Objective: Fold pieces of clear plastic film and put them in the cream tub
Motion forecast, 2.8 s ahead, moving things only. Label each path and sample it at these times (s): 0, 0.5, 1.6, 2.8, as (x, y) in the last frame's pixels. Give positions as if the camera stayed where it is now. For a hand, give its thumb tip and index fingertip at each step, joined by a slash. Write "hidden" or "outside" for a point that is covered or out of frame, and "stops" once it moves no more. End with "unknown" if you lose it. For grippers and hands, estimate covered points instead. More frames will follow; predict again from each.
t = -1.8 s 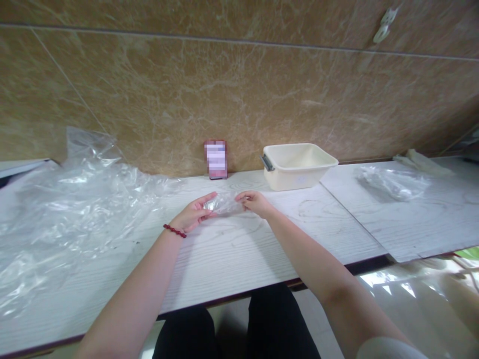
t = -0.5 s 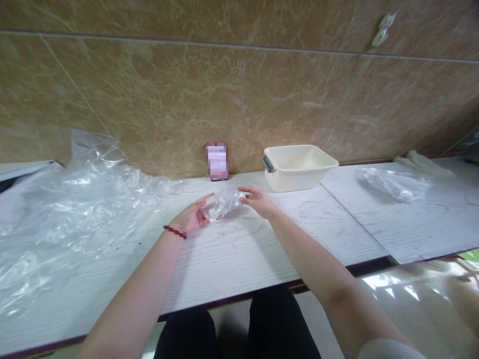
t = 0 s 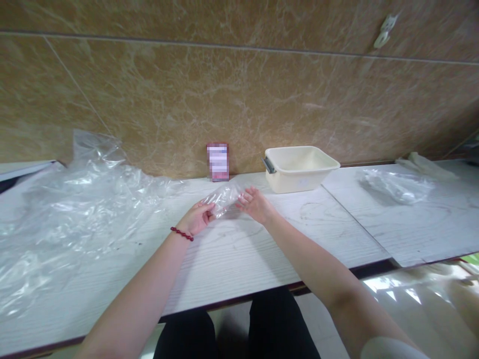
folded clear plastic film: (222, 201) (230, 200) (229, 219) (270, 170)
left hand: (216, 206)/(217, 199) (224, 207)/(225, 196) (227, 209)/(221, 193) (229, 218)/(217, 190)
right hand: (250, 187)/(246, 189) (241, 193)/(234, 196) (233, 204)/(233, 208) (276, 166)/(272, 165)

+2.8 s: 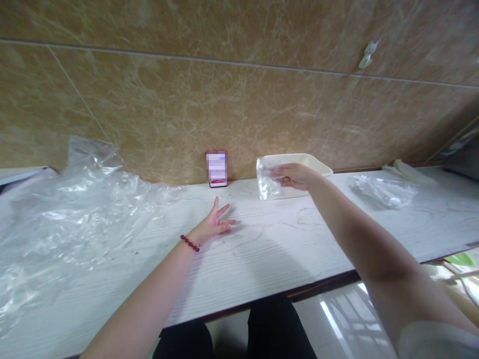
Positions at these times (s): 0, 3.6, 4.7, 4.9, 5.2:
folded clear plastic film: (268, 177) (280, 172) stops
left hand: (229, 225)/(216, 196) (228, 221)/(232, 211) stops
right hand: (274, 173)/(270, 173) (287, 173)/(290, 170) unknown

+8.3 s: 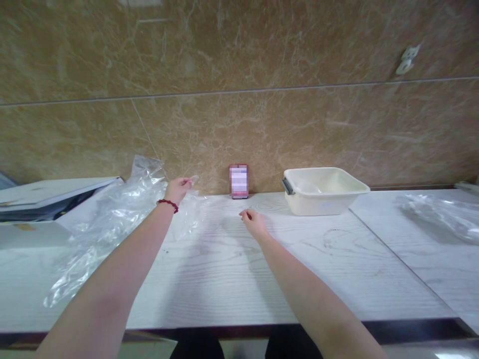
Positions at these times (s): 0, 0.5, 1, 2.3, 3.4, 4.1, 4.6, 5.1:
clear plastic film piece: (187, 206) (205, 210) (219, 228) (243, 248) (237, 244) (237, 239) stops
left hand: (194, 182)/(193, 182) (212, 181)/(213, 179) (216, 185)/(221, 183) (230, 240)/(233, 231) (239, 244)/(238, 232) (249, 250)/(255, 246) (239, 225)/(244, 217) (244, 221)/(248, 212)
right hand: (244, 214)/(240, 216) (241, 213)/(240, 210) (237, 222)/(242, 204) (260, 227)/(262, 225) (245, 225)/(243, 212) stops

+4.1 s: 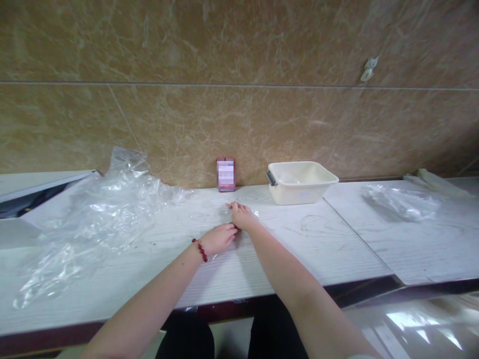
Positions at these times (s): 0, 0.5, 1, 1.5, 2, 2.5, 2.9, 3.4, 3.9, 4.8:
clear plastic film piece: (225, 228) (225, 228) (228, 229) (222, 228) (225, 230) (220, 235) (220, 234) (226, 237) (221, 238) (215, 245)
left hand: (236, 237)/(241, 233) (227, 215)/(231, 208) (231, 211)/(235, 204) (229, 209)/(229, 200) (228, 229)/(226, 217) unknown
right hand: (234, 215)/(231, 207) (235, 213)/(232, 206) (235, 215)/(232, 205) (228, 220)/(235, 208) (228, 220)/(234, 208) (231, 221)/(237, 209) (254, 218)/(254, 209) (250, 236)/(245, 228) (237, 243)/(233, 240) (219, 260)/(217, 245)

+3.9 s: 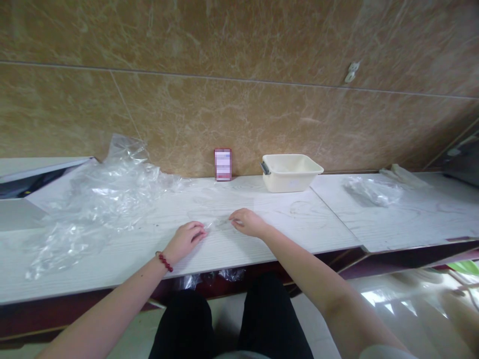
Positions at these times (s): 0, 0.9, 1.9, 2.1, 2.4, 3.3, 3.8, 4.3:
clear plastic film piece: (219, 218) (215, 223) (218, 207) (218, 205) (215, 180) (219, 207) stops
left hand: (205, 235)/(206, 236) (204, 239)/(208, 239) (203, 208)/(202, 207) (200, 200)/(199, 200) (200, 171)/(198, 171) (202, 201)/(206, 199) (197, 198)/(197, 199) (199, 201)/(196, 200)
right hand: (234, 223)/(230, 220) (218, 236)/(216, 224) (245, 216)/(236, 201) (242, 201)/(236, 198) (233, 170)/(234, 169) (234, 222)/(233, 223) (218, 221)/(214, 214) (209, 218)/(205, 209)

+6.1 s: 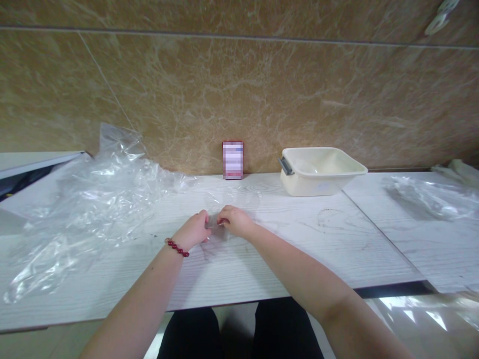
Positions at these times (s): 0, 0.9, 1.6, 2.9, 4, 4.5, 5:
clear plastic film piece: (225, 216) (224, 218) (224, 219) (224, 215) (233, 210) stops
left hand: (207, 232)/(209, 226) (212, 229)/(216, 219) (211, 243)/(215, 219) (214, 230)/(214, 216) (227, 223)/(228, 207) (232, 202)/(234, 196) (240, 196)/(243, 200)
right hand: (225, 222)/(217, 225) (225, 223)/(217, 226) (222, 226)/(218, 222) (228, 222)/(226, 216) (260, 195)/(261, 194) (248, 197)/(249, 197) (242, 202)/(242, 200)

